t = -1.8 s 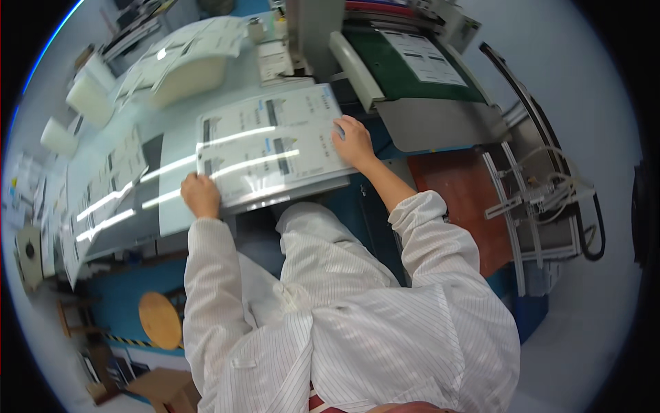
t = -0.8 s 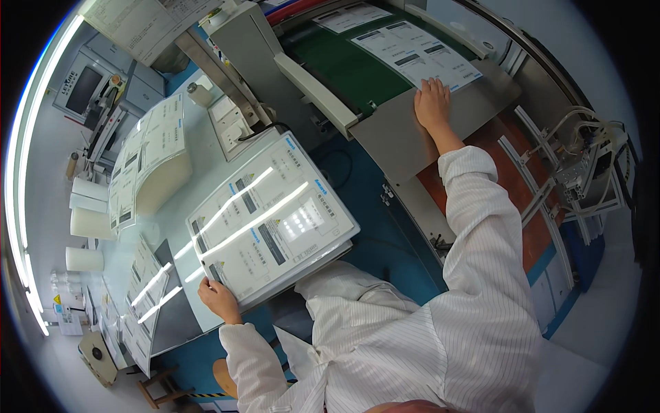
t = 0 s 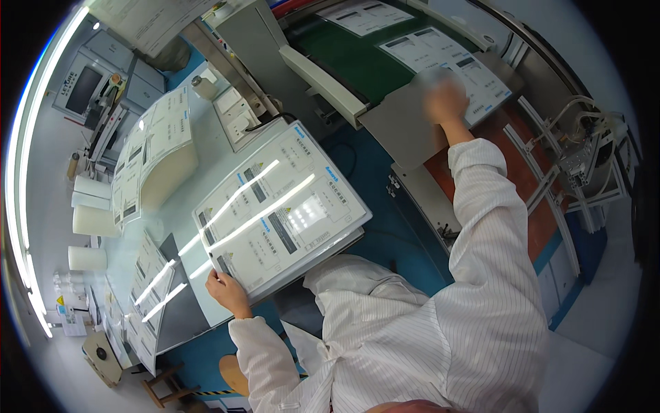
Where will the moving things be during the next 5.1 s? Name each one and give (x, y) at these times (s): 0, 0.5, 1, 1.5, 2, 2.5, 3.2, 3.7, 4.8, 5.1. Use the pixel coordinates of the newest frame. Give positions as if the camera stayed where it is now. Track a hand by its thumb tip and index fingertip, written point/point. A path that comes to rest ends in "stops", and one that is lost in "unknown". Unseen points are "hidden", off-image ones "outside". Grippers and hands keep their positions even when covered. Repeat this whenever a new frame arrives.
glossy printed label sheet: (445, 70) (444, 102) (373, 106) (268, 231) (279, 210) stops
glossy printed label sheet: (368, 17) (368, 17) (368, 17) (368, 17) (368, 17) (368, 17) (368, 17) (429, 56) (440, 103) (283, 166)
left hand: (219, 274)/(215, 270) (222, 272)/(217, 268) (224, 269)/(217, 266) (210, 273)/(224, 265) (220, 257)/(211, 252) (219, 260)/(210, 253) (217, 263)/(210, 256) (214, 265)/(208, 259) (217, 260)/(210, 254) (205, 262)/(208, 252)
right hand: (434, 89)/(446, 77) (434, 155)/(445, 125) (414, 165)/(397, 144) (351, 229)/(330, 232) (355, 225)/(334, 218) (350, 234)/(334, 222) (353, 182)/(357, 154) (433, 90)/(442, 76) (432, 148)/(418, 127) (366, 211)/(334, 208)

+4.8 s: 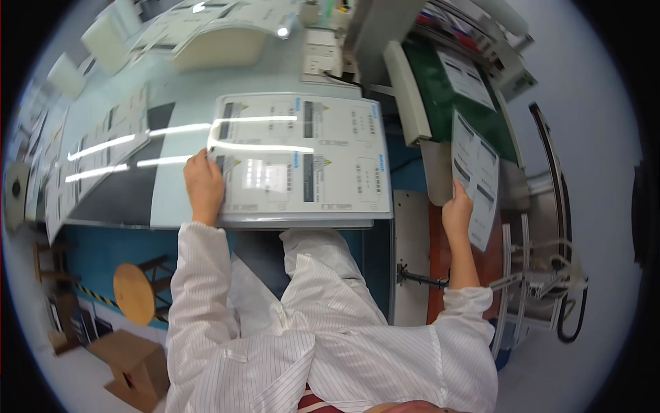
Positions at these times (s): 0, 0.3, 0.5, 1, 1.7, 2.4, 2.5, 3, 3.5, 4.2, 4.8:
glossy printed label sheet: (475, 176) (339, 127) (294, 158) (295, 157) (291, 163) (291, 163) (291, 163) (291, 163) (291, 163) (291, 163) hidden
glossy printed label sheet: (466, 80) (466, 80) (466, 80) (466, 80) (466, 80) (466, 80) (466, 80) (484, 151) (478, 172) (344, 136) (292, 156)
left hand: (209, 160)/(205, 150) (204, 153)/(212, 146) (194, 158)/(218, 160) (203, 191)/(200, 182) (205, 177)/(196, 166) (211, 168)/(197, 158) (210, 169)/(197, 158) (208, 171)/(195, 161) (214, 171)/(200, 161) (212, 162)/(217, 155) (210, 190)/(206, 178)
right hand: (453, 200)/(453, 179) (400, 210)/(383, 190) (379, 217)/(361, 209) (377, 216)/(360, 198) (398, 209)/(403, 193) (398, 188)/(410, 176) (430, 169)/(440, 162) (474, 161)/(487, 162) (439, 199)/(463, 189) (402, 216)/(386, 198) (381, 221)/(363, 210)

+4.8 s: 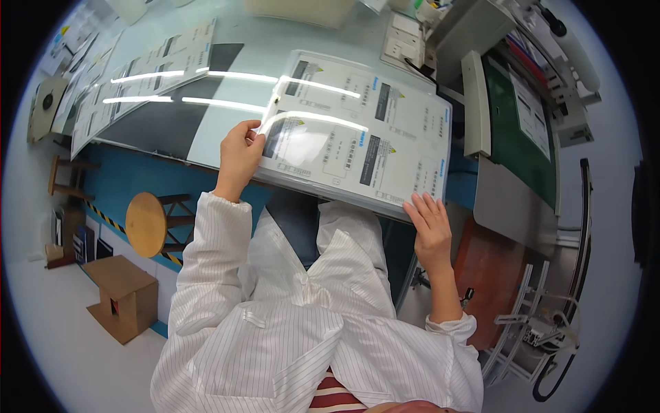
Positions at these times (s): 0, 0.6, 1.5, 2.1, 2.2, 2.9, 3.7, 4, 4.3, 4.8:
glossy printed label sheet: (530, 112) (530, 112) (530, 112) (541, 185) (538, 187) (519, 212) (355, 133) (354, 132) (356, 135) (363, 140)
left hand: (262, 137)/(260, 125) (259, 136)/(258, 122) (258, 117)/(252, 108) (259, 117)/(253, 109) (258, 118)/(252, 109) (271, 118)/(265, 107) (262, 136)/(260, 127) (261, 139)/(257, 132) (257, 142)/(253, 129) (272, 120)/(259, 107)
right hand: (424, 221)/(411, 204) (422, 222)/(410, 203) (512, 183)/(523, 181) (519, 187)/(529, 190) (516, 188)/(526, 193) (484, 231)/(497, 212) (413, 212)/(402, 197) (406, 213)/(399, 196) (402, 213)/(397, 195) (483, 178)/(491, 169)

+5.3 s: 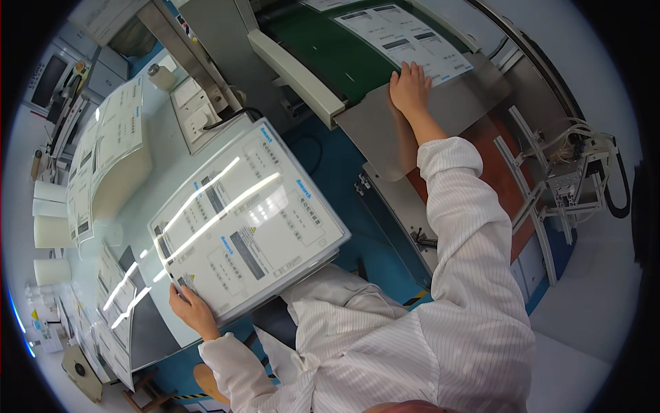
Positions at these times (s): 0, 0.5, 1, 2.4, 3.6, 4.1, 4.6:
glossy printed label sheet: (404, 43) (403, 42) (426, 62) (223, 242) (248, 219) stops
glossy printed label sheet: (330, 3) (330, 3) (330, 3) (330, 3) (330, 3) (330, 3) (403, 45)
left hand: (183, 288)/(172, 284) (183, 286)/(172, 282) (186, 284)/(175, 281) (185, 297)/(191, 293) (186, 290)/(174, 287) (184, 284)/(174, 282) (184, 285)/(174, 282)
right hand: (396, 73)/(406, 63) (404, 69)/(414, 59) (411, 84)/(422, 74) (334, 248)/(312, 253) (362, 133)/(355, 115) (393, 75)/(400, 63) (398, 66)/(408, 57)

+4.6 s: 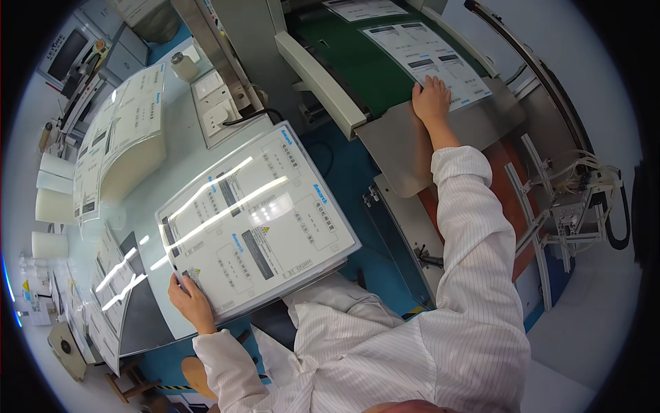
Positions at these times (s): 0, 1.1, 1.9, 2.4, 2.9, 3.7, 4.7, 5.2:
glossy printed label sheet: (426, 64) (430, 59) (429, 56) (426, 55) (302, 107) (232, 241) (251, 220) (234, 244)
left hand: (184, 279)/(174, 275) (187, 276)/(178, 273) (186, 275)/(178, 272) (189, 274)/(179, 272) (183, 279)/(174, 274) (190, 279)/(182, 270) (173, 312)/(177, 295) (173, 309)/(177, 295)
right hand: (419, 84)/(429, 76) (430, 92)/(439, 83) (433, 90)/(434, 85) (441, 92)/(440, 86) (387, 177)/(375, 162) (335, 250)/(313, 246) (329, 196)/(347, 166) (326, 201)/(345, 173)

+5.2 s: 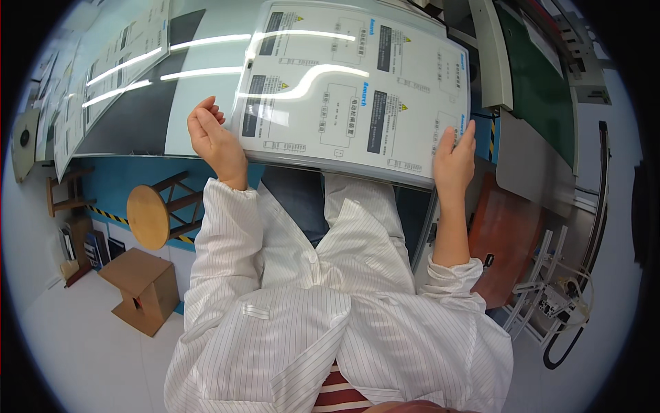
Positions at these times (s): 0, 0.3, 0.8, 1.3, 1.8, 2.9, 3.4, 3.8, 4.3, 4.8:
glossy printed label sheet: (353, 88) (364, 86) (372, 96) (377, 89) (361, 78) stops
left hand: (201, 110)/(216, 98) (224, 98)/(231, 92) (223, 102)/(229, 95) (261, 71)/(239, 63) (270, 60)/(243, 59) unknown
right hand: (452, 129)/(474, 124) (444, 127)/(475, 114) (329, 165)/(355, 122) (399, 102)/(421, 80) (433, 93)/(457, 81) (443, 88)/(461, 77) (440, 93)/(459, 80) (435, 93)/(457, 82) (428, 94)/(454, 82) unknown

